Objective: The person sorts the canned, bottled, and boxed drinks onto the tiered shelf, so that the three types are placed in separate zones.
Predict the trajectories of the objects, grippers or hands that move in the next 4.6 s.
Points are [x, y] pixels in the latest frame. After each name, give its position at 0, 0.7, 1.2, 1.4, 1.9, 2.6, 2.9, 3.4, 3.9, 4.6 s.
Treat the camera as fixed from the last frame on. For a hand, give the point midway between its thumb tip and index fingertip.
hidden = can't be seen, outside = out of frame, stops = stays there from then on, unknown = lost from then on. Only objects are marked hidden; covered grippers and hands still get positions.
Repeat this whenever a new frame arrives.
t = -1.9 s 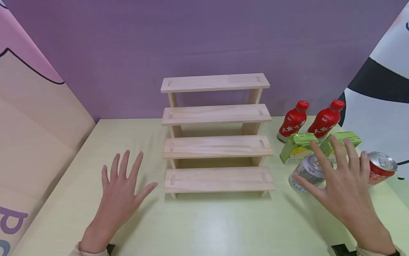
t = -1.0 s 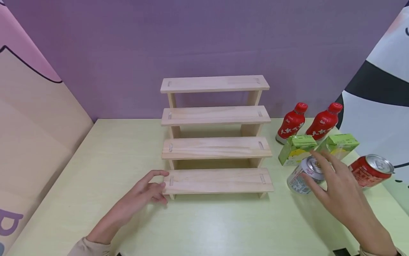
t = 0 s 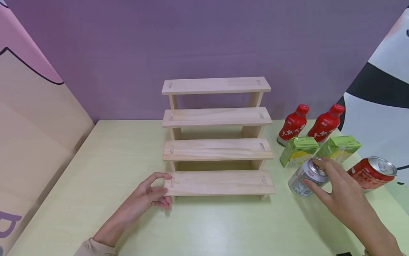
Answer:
silver soda can: [307, 178] [309, 177] [307, 175] [308, 174] [309, 171] [309, 160] [310, 152] [300, 143] [269, 130] [243, 104]
right hand: [311, 172] [312, 172] [310, 170] [311, 168] [312, 167] [312, 157] [313, 150] [302, 141] [273, 126] [246, 98]

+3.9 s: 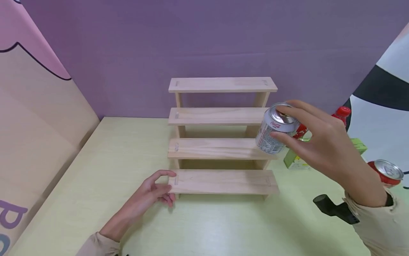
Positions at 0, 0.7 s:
silver soda can: [276, 129] [251, 103]
right hand: [280, 126] [254, 98]

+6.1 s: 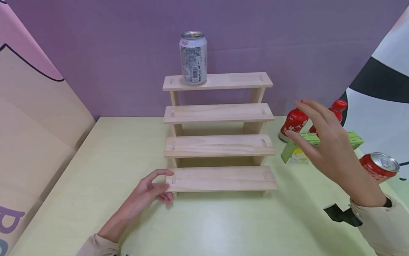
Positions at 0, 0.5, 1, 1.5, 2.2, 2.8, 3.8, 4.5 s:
red cola can: [379, 167] [379, 167] [379, 167] [379, 167] [370, 174] [369, 174] stops
right hand: [296, 123] [314, 133] [341, 143] [369, 148] [376, 156] [375, 160] [374, 159] [371, 158]

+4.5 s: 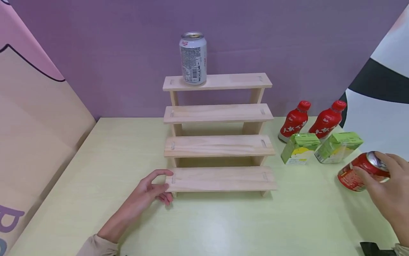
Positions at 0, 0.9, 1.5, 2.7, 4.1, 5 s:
red cola can: [363, 171] [358, 159] [358, 151] [345, 129] [311, 70] [269, 54]
right hand: [371, 158] [363, 148] [362, 140] [348, 119] [312, 60] [269, 42]

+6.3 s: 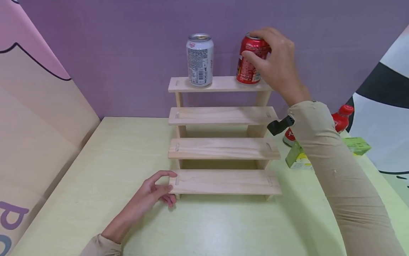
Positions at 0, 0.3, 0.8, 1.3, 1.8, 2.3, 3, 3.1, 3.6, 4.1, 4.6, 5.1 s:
right hand: [253, 46] [253, 46] [263, 44] [280, 51] [292, 69] [299, 96] [306, 128] [306, 131] [307, 138] [306, 143] stops

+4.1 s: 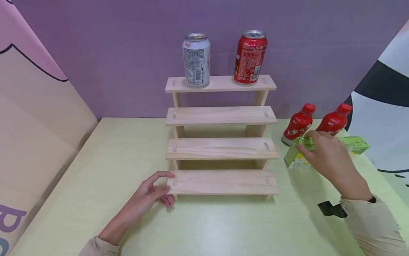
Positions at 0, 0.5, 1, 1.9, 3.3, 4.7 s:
green juice box: [298, 152] [298, 153] [297, 152] [293, 148] [302, 132] [254, 112]
right hand: [304, 142] [303, 145] [304, 144] [300, 139] [309, 117] [260, 93]

